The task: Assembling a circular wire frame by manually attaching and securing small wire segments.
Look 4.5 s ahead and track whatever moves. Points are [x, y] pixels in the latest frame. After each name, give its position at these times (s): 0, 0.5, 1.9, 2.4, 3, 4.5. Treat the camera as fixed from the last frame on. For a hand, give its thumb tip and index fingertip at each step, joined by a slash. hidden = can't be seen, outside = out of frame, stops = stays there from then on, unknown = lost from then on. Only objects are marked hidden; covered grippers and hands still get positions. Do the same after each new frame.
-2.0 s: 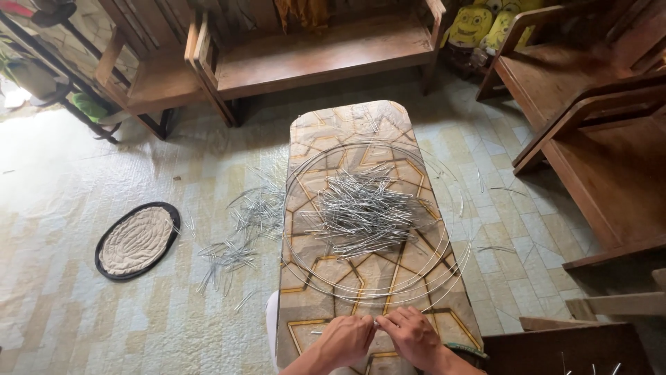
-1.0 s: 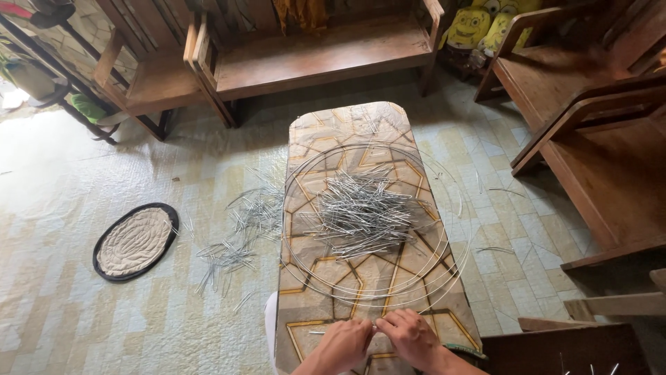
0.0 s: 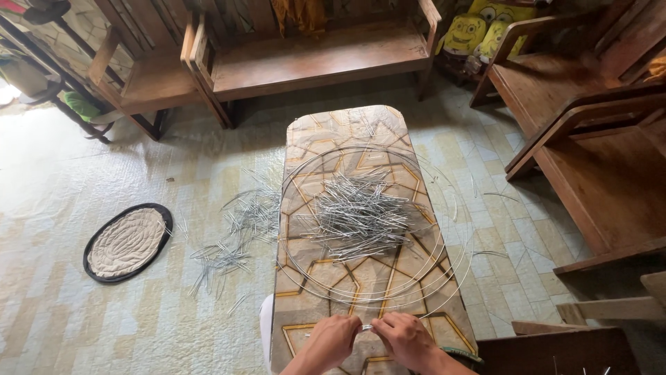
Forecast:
left hand: [348, 333]/[351, 337] [353, 335]/[354, 342] [360, 336]/[355, 342] [368, 333]/[356, 339] stops

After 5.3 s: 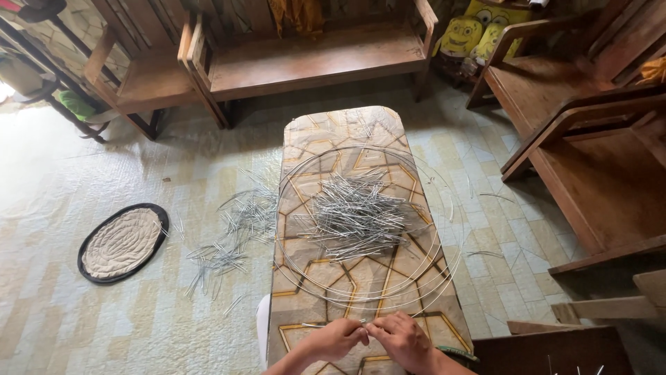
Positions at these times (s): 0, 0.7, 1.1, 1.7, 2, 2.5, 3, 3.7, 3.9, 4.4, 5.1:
left hand: [364, 331]/[365, 345] [370, 332]/[361, 344] [370, 325]/[362, 341] [353, 333]/[358, 335] [349, 335]/[356, 336] [351, 330]/[352, 333] [361, 330]/[354, 336] [364, 323]/[366, 320] [361, 322]/[366, 322] [360, 327]/[363, 334] [358, 327]/[363, 331]
right hand: [378, 329]/[368, 327] [377, 333]/[370, 332] [376, 329]/[370, 327] [375, 331]/[370, 326] [376, 331]/[374, 337] [375, 326]/[375, 323] [373, 326]/[376, 325] [379, 320]/[380, 315] [376, 321]/[380, 317] [372, 327]/[386, 329] [373, 324]/[382, 326]

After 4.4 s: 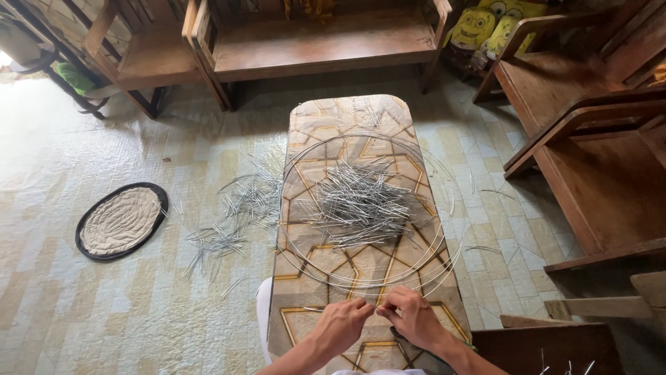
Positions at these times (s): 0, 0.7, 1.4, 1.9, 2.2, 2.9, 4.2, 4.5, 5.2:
left hand: [363, 311]/[366, 317] [362, 311]/[367, 314] [368, 317]/[361, 321] [357, 319]/[361, 323] [363, 318]/[364, 318] [359, 315]/[360, 319] [367, 320]/[353, 324] [360, 315]/[366, 315] [363, 307]/[366, 304]
right hand: [376, 312]/[390, 314] [376, 309]/[385, 311] [383, 311]/[379, 313] [385, 313]/[383, 316] [378, 312]/[373, 310] [374, 320]/[371, 307] [390, 315]/[374, 315] [376, 316]/[370, 304] [409, 360]/[412, 326]

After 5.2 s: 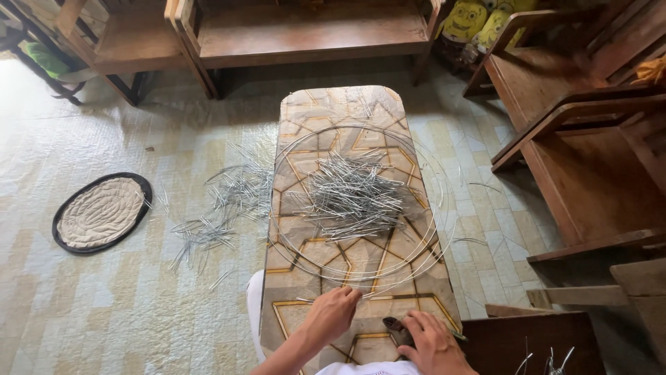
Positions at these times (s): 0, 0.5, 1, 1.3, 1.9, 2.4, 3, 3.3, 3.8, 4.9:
green-handled wire cutters: [412, 339] [418, 334] [408, 329] [410, 329] [392, 311] [390, 312] [390, 313] [391, 316] [390, 321] [397, 332]
left hand: [356, 300]/[359, 298] [361, 302]/[363, 300] [363, 294]/[371, 284] [360, 294]/[363, 294] [361, 286]/[364, 284] [363, 291]/[367, 289] [362, 291]/[366, 289] [365, 294]/[367, 294] [364, 297]/[364, 299] [358, 294]/[360, 292]
right hand: [400, 352]/[404, 319] [428, 357]/[428, 334] [414, 336]/[416, 343] [411, 338]/[401, 335] [388, 319]/[391, 328] [386, 321]/[393, 332] [385, 326]/[393, 335] [379, 336]/[386, 327] [376, 333]/[386, 332] [397, 348]/[402, 319]

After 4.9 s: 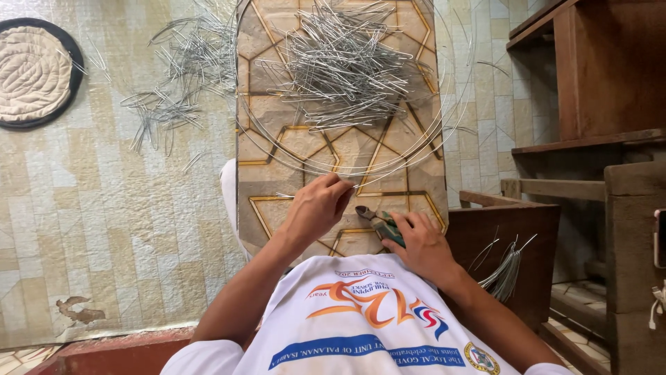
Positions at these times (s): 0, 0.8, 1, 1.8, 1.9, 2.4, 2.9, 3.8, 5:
short straight wire segment: [316, 192] [322, 202] [321, 202] [316, 198] [316, 198] [316, 198] [316, 198] [316, 198] [303, 182]
left hand: [350, 192]/[352, 190] [364, 212]/[363, 210] [370, 211]/[373, 209] [365, 146]/[366, 113] [371, 160]/[376, 135] [363, 211]/[365, 210] [365, 207]/[369, 206] [301, 166]/[308, 168] [270, 162]/[277, 167]
right hand: [385, 242]/[392, 214] [376, 206]/[376, 203] [379, 206]/[383, 201] [375, 208]/[377, 205] [376, 206]/[377, 203] [365, 211]/[367, 208] [448, 173]/[446, 150] [381, 183]/[388, 176] [341, 191]/[331, 185]

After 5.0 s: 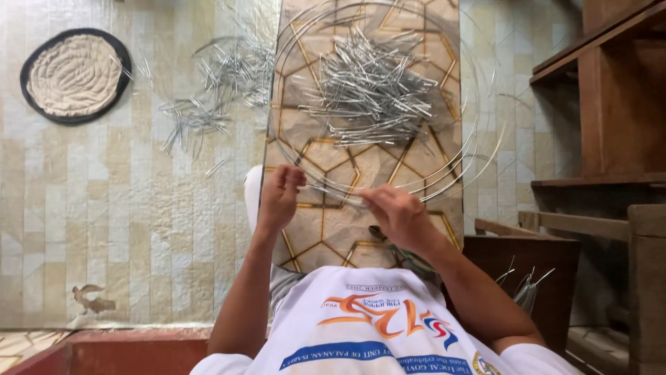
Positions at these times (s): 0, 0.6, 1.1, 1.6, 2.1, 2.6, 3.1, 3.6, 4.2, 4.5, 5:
short straight wire segment: [325, 192] [339, 197] [338, 197] [335, 192] [335, 192] [336, 193] [336, 195] [335, 194] hidden hidden hidden
left hand: [296, 170]/[302, 176] [333, 197]/[337, 188] [340, 191]/[344, 187] [302, 166]/[312, 151] [310, 172]/[325, 159] [312, 172]/[327, 172] [301, 167]/[310, 174] [303, 170]/[312, 177] [360, 213]/[362, 206] [354, 218]/[354, 218] [355, 214]/[354, 213]
right hand: [362, 202]/[353, 195] [383, 203]/[377, 197] [383, 203]/[377, 197] [371, 211]/[365, 204] [368, 212]/[368, 210] [367, 212]/[370, 209] [365, 216]/[362, 208] [363, 213]/[361, 211] [364, 213]/[366, 214] [367, 216]/[369, 214] [373, 214]/[371, 209]

